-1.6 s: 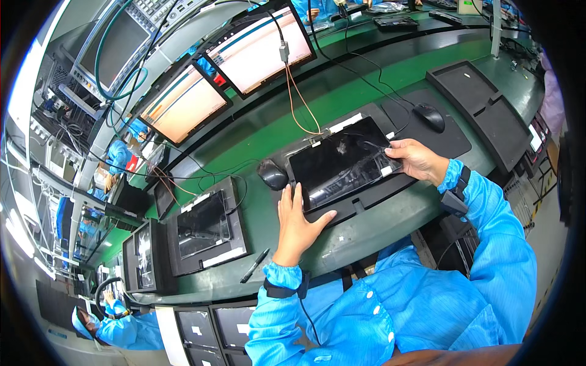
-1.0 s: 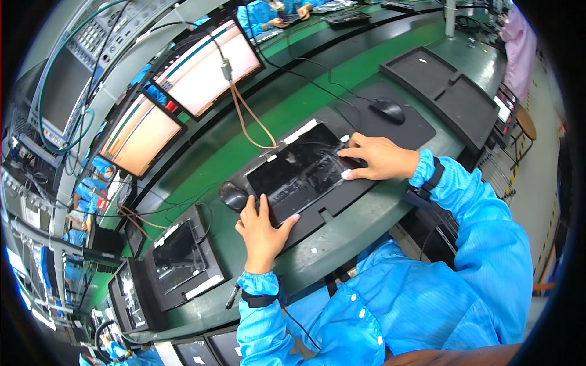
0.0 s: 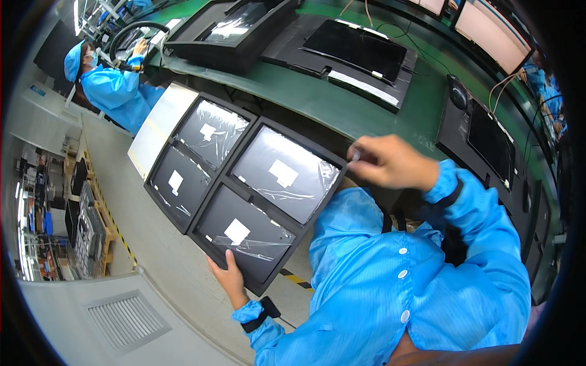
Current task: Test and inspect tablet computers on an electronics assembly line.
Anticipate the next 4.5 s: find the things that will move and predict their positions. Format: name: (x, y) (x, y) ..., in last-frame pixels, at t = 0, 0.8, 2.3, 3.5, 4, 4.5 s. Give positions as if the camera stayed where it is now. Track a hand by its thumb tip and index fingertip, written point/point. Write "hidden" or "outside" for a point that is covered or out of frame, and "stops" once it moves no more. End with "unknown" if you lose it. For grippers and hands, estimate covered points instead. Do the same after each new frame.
black pen: (358, 156) (297, 189) (256, 234) (257, 157) (338, 188) (522, 262)
black foam tray holding two tablets: (266, 203) (254, 207) (227, 220) (188, 156) (219, 109) (219, 109)
left hand: (228, 252)/(208, 250) (234, 255)/(212, 255) (238, 245)/(206, 243) (162, 199)/(155, 195) (219, 190)/(197, 173) (210, 180)/(189, 169)
right hand: (360, 170)/(358, 162) (282, 200)/(281, 196) (248, 241)/(245, 236) (249, 147)/(249, 138) (337, 181)/(335, 173) (522, 248)/(532, 252)

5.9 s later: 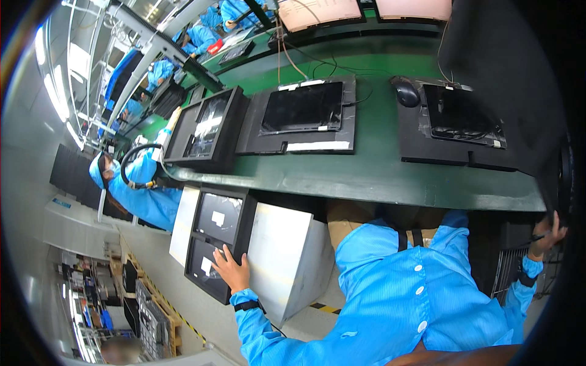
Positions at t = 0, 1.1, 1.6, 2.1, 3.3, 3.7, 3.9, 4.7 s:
black pen: (535, 239) hidden (360, 156) (362, 168) (383, 238) (380, 232) (405, 221) (392, 230)
black two-slot foam tray: (508, 91) (259, 258) (255, 254) stops
black tablet in protective film: (303, 108) (303, 108) (303, 108) (304, 111) (317, 213) (323, 210) (312, 223) (266, 229)
black cable with plug: (350, 103) (350, 103) (350, 103) (345, 107) (362, 123) stops
left hand: (244, 256)/(224, 247) (224, 262)/(206, 256) (275, 246)/(258, 229) (316, 148)/(300, 118) (302, 227)/(303, 214) (307, 220)/(309, 208) (290, 235)/(289, 224) (275, 243)/(240, 246)
right hand: (544, 212)/(547, 209) (311, 229)/(301, 228) (366, 182)/(360, 166) (344, 115)/(345, 108) (356, 239)/(347, 230) (356, 234)/(353, 230) (372, 223)/(366, 212) (370, 236)/(363, 229)

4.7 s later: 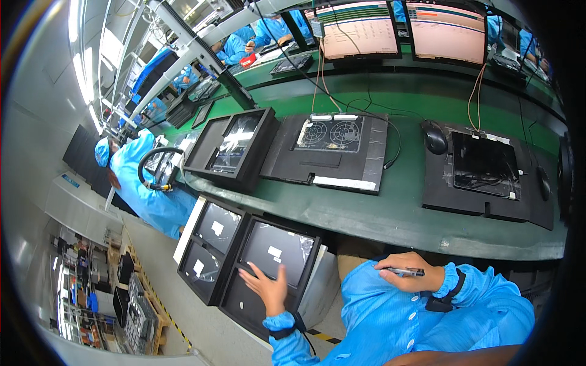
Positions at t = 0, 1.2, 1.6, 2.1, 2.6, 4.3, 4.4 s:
black pen: (402, 271) (417, 243) (413, 244) stops
left hand: (284, 268)/(248, 266) (309, 285)/(285, 270) stops
right hand: (382, 275)/(376, 268) (414, 241)/(408, 225) (412, 241)/(408, 226) stops

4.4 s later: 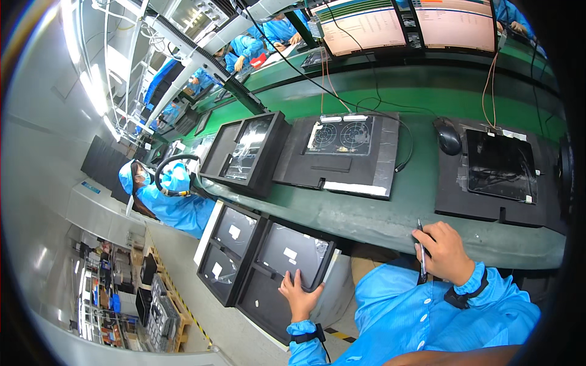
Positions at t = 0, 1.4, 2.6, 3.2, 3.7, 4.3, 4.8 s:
black pen: (421, 250) (421, 250) (425, 243) (431, 203) stops
black tablet in protective film: (248, 148) (248, 148) (248, 148) (248, 148) (250, 146) (245, 153) (239, 136)
left hand: (323, 286)/(299, 271) (321, 287)/(298, 271) (327, 279)/(296, 261) (368, 212)/(358, 194) (253, 146)/(237, 146) (248, 146)/(239, 151) (228, 124)/(216, 124)
right hand: (420, 248)/(416, 234) (419, 248)/(416, 235) (425, 246)/(420, 226) (440, 188)/(434, 166) (413, 147)/(416, 122) (438, 149)/(445, 126) (426, 153)/(429, 134)

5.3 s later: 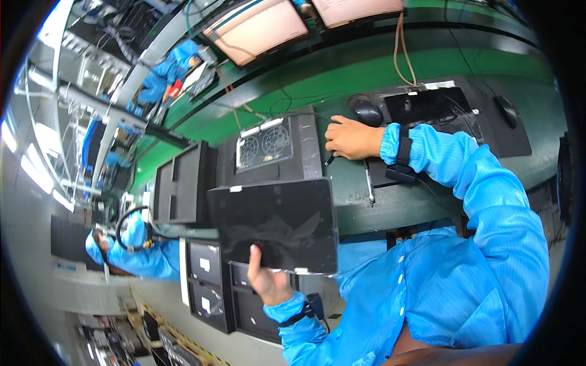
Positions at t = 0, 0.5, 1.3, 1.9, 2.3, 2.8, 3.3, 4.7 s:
black tablet in protective film: (430, 110) (430, 110) (430, 110) (430, 110) (430, 110) (430, 110) (437, 116) (325, 242)
black pen: (369, 182) (369, 182) (369, 182) (369, 182) (369, 182) (369, 182) (369, 182) (376, 264)
black tablet in protective film: (275, 227) (287, 225) (280, 187) (271, 152) stops
black cable with plug: (330, 159) (335, 202) hidden hidden hidden hidden hidden (310, 142)
left hand: (249, 248)/(253, 236) (275, 257)/(279, 248) (265, 208)/(267, 198) (261, 179)/(270, 185) (262, 188)/(234, 169) (411, 187)/(400, 155) (444, 137)/(443, 107) (331, 274)/(317, 251)
right hand: (336, 156)/(332, 150) (345, 209)/(335, 197) (324, 197)/(320, 169) (310, 176)/(307, 141) (315, 182)/(304, 152) (472, 117)/(465, 106) (486, 104)/(484, 94) (357, 270)/(354, 265)

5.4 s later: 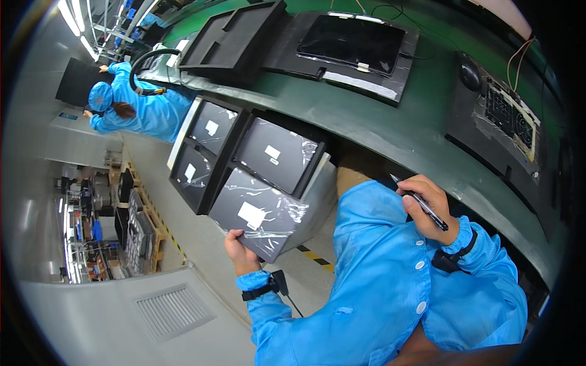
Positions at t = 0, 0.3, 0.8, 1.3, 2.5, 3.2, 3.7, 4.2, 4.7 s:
black tablet in protective film: (259, 213) (244, 210) (251, 208) (243, 238) hidden hidden hidden hidden hidden
black pen: (420, 203) (402, 205) (333, 142) (340, 164) (477, 165) (510, 248) (457, 196) (457, 197) (448, 161)
black two-slot foam tray: (263, 178) (263, 178) (255, 183) (235, 203) hidden hidden hidden hidden hidden
black tablet in protective film: (275, 155) (275, 155) (275, 155) (261, 177) hidden hidden hidden hidden hidden
black two-slot foam tray: (229, 38) (229, 38) (229, 38) (229, 38) hidden (226, 35) (231, 177) (258, 202) (262, 189)
left hand: (240, 229)/(243, 213) (228, 222)/(228, 213) (245, 232)/(237, 236) (227, 263)/(222, 257) (247, 145)/(227, 135) (239, 74)/(225, 60) (316, 187)/(299, 191) (319, 185)/(301, 168) (313, 167)/(300, 162)
right hand: (404, 201)/(399, 185) (386, 204)/(378, 192) (317, 144)/(326, 130) (319, 168)/(320, 155) (477, 155)/(483, 137) (514, 240)/(522, 232) (449, 192)/(452, 181) (447, 191)/(450, 180) (447, 177)/(460, 159)

